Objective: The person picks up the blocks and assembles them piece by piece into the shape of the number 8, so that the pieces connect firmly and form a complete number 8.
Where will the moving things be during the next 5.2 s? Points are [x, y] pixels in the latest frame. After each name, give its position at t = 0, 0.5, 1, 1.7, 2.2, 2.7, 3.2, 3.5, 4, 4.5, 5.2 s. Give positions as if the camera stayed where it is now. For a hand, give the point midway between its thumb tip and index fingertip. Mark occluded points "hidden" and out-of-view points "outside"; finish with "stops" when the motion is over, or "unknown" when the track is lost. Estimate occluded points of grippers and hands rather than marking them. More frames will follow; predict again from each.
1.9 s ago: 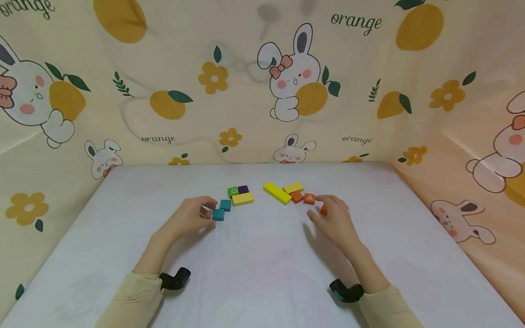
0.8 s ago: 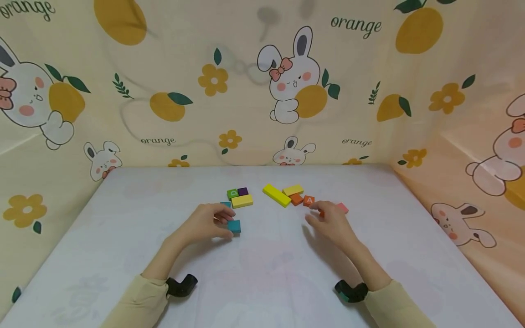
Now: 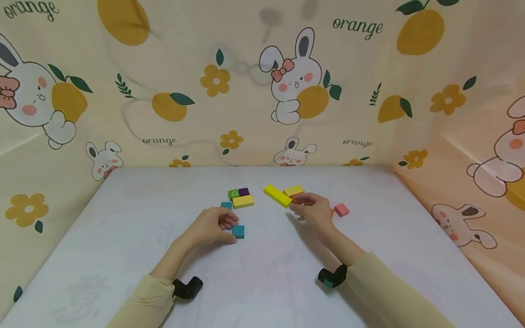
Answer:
long yellow block: [278, 195] [278, 195] [277, 195] [277, 195] [277, 195] [274, 200] [277, 201] [280, 206] [270, 233] [264, 239] [263, 240]
right hand: [297, 201] [293, 198] [293, 199] [290, 200] [289, 199] [288, 203] [292, 203] [297, 208] [287, 230] [280, 237] [280, 237]

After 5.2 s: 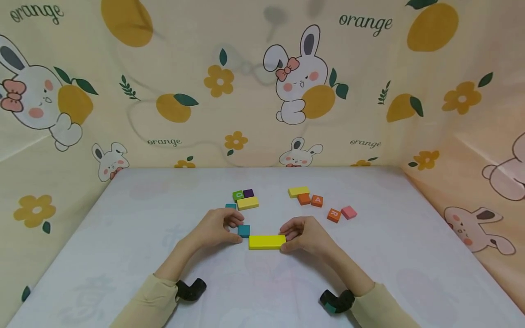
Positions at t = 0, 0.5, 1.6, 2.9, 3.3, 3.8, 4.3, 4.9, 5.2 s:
left hand: [248, 230] [248, 230] [248, 230] [230, 208] [230, 207] [230, 203] [230, 202] [233, 207] [233, 208]

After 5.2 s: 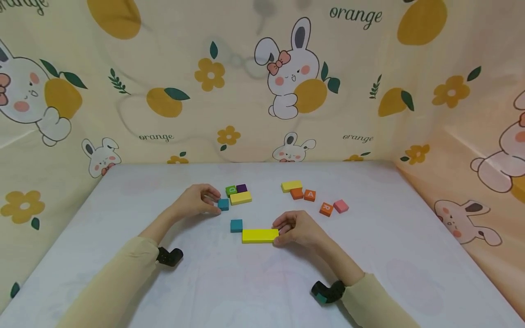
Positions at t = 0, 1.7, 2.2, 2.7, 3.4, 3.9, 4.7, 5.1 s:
teal square block: [223, 204] [234, 247] stops
left hand: [226, 203] [236, 245] stops

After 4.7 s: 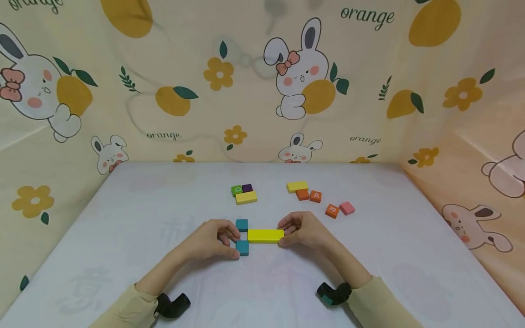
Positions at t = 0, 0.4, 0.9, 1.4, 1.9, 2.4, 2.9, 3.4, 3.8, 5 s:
orange letter R block: [332, 210] [332, 210] [332, 210] [332, 210] [332, 210] [332, 210] [332, 210] [332, 210] [331, 211] [316, 209]
right hand: [283, 234] [283, 234] [283, 234] [288, 226] [319, 201] [348, 198] [338, 207] [338, 208] [337, 211] [323, 208]

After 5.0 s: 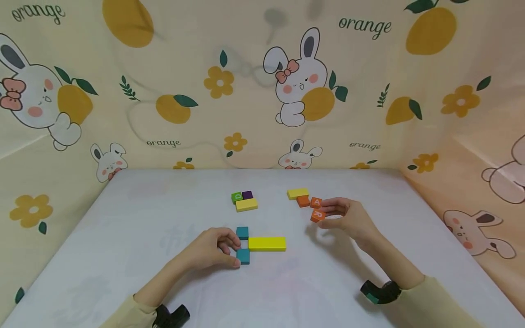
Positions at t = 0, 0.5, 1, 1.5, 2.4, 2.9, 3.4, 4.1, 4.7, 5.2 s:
orange letter R block: [317, 216] [295, 223] [293, 228] [291, 232] stops
right hand: [324, 215] [302, 222] [300, 227] [297, 231] [296, 228] [296, 229] [296, 229] [296, 229] [321, 199] [324, 199]

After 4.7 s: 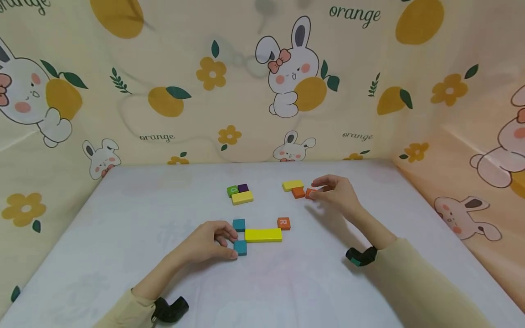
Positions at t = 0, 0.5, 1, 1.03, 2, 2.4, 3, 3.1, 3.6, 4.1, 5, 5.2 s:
orange letter A block: [311, 194] [311, 194] [310, 193] [310, 193] [312, 195] [311, 204] [303, 217] [302, 220] [292, 240] [289, 244] stops
right hand: [316, 190] [319, 190] [319, 192] [319, 192] [319, 195] [319, 201] [311, 215] [310, 218] [300, 236] [295, 243] stops

